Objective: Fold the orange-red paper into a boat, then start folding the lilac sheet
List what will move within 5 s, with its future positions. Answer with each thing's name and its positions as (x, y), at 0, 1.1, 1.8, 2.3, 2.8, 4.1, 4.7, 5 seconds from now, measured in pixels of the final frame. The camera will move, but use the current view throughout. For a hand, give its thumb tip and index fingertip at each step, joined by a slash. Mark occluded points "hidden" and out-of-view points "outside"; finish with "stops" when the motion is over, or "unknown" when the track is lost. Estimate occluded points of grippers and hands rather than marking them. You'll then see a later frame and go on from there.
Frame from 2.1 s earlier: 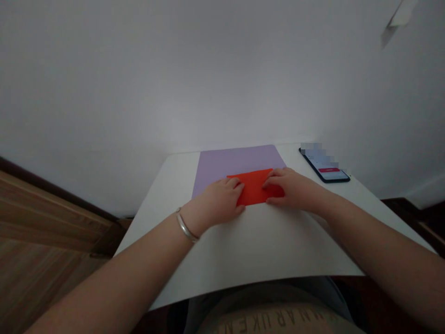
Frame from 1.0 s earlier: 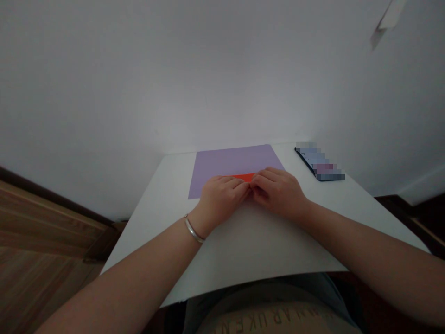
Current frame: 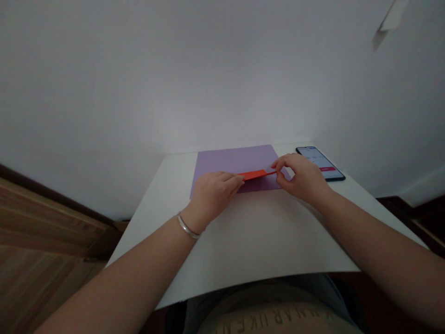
orange-red paper: (249, 175) (249, 171) (250, 172) (256, 169) (250, 174) (261, 175) (262, 178) (256, 178)
left hand: (242, 183)/(242, 181) (243, 180)/(240, 184) (229, 181)/(231, 181) (227, 163)/(236, 174) (229, 170)/(234, 178) (252, 198)/(255, 181) (251, 197)/(255, 184) (244, 186)/(246, 180)
right hand: (280, 174)/(275, 171) (257, 180)/(257, 184) (277, 174)/(273, 176) (275, 176)/(272, 177) (270, 180)/(270, 185) (276, 173)/(269, 163) (278, 175)/(271, 166) (277, 175)/(267, 165)

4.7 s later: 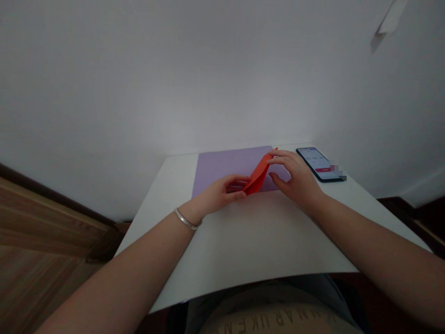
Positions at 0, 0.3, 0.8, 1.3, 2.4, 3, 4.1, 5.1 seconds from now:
orange-red paper: (258, 176) (252, 176) (247, 177) (248, 183) stops
left hand: (248, 195)/(252, 183) (240, 185)/(244, 179) (232, 180)/(230, 164) (225, 178)/(227, 162) (228, 188)/(231, 183) (243, 201)/(240, 199) (241, 204)/(249, 195) (241, 202)/(247, 189)
right hand: (274, 173)/(266, 164) (273, 173)/(263, 163) (265, 195)/(256, 200) (275, 206)/(266, 204) (266, 191)/(275, 194) (261, 187)/(264, 190) (259, 186)/(252, 185) (252, 189)/(253, 182)

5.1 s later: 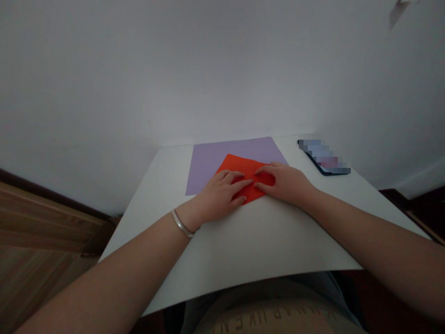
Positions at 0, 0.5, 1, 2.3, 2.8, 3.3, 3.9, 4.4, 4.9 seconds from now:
right hand: (257, 182)/(257, 174) (257, 181)/(256, 173) (261, 180)/(258, 174) (252, 193)/(257, 174) (253, 195)/(257, 173) (264, 192)/(263, 168) (281, 186)/(282, 169) (287, 185)/(286, 171) (281, 184)/(272, 177)

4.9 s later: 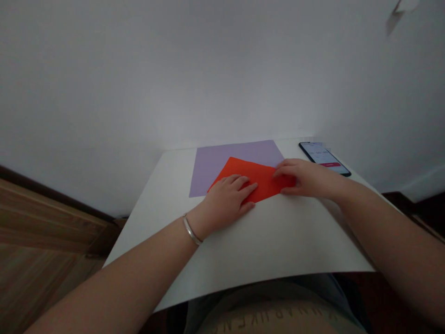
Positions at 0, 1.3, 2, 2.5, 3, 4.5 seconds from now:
orange-red paper: (253, 179) (245, 149) (256, 179) (257, 180) (254, 184) (255, 184)
left hand: (255, 203)/(257, 185) (234, 162)/(229, 152) (237, 181)/(241, 175) (239, 180)/(243, 173) (241, 190)/(241, 187) (252, 208)/(247, 180)
right hand: (283, 189)/(274, 181) (276, 163)/(278, 141) (288, 177)/(270, 165) (286, 178)/(271, 172) (279, 193)/(267, 198) (269, 185)/(271, 186)

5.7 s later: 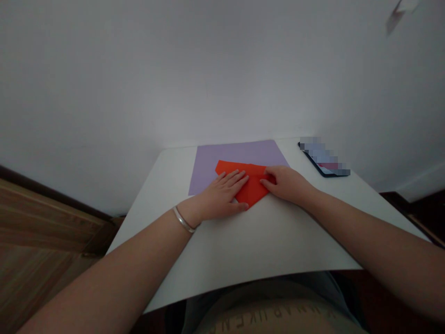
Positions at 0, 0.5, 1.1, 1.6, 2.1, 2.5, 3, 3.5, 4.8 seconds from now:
left hand: (248, 207)/(245, 178) (246, 202)/(246, 179) (248, 206)/(245, 178) (248, 203)/(248, 179) (250, 201)/(251, 179) (250, 200)/(251, 179) (250, 202)/(251, 179) (250, 206)/(253, 180) (244, 192)/(227, 168)
right hand: (263, 180)/(266, 182) (262, 180)/(266, 182) (262, 180)/(265, 181) (262, 179)/(265, 180) (263, 178)/(261, 175) (257, 200)/(252, 204) (261, 203)/(258, 206) (279, 187)/(280, 191) (271, 186)/(273, 181)

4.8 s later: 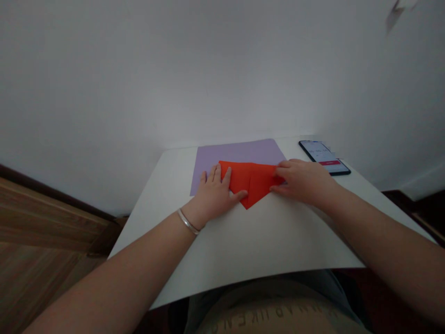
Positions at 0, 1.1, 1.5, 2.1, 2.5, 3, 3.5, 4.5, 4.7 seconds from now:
orange-red paper: (252, 181) (253, 170) (253, 170) (251, 171) (252, 171) (253, 169) (251, 166) (254, 161) (255, 161)
left hand: (245, 192)/(229, 169) (251, 183)/(247, 185) (252, 183)/(250, 188) (250, 182)/(246, 187) (253, 181)/(244, 182) (251, 180)/(249, 181) (252, 185)/(248, 187) (225, 171)/(226, 175) (222, 171)/(222, 174)
right hand: (272, 186)/(274, 181) (263, 183)/(261, 185) (262, 181)/(262, 185) (284, 166)/(282, 167) (270, 176)/(267, 172) (265, 179)/(261, 180) (260, 188)/(255, 188) (279, 171)/(275, 176) (282, 169)/(278, 173)

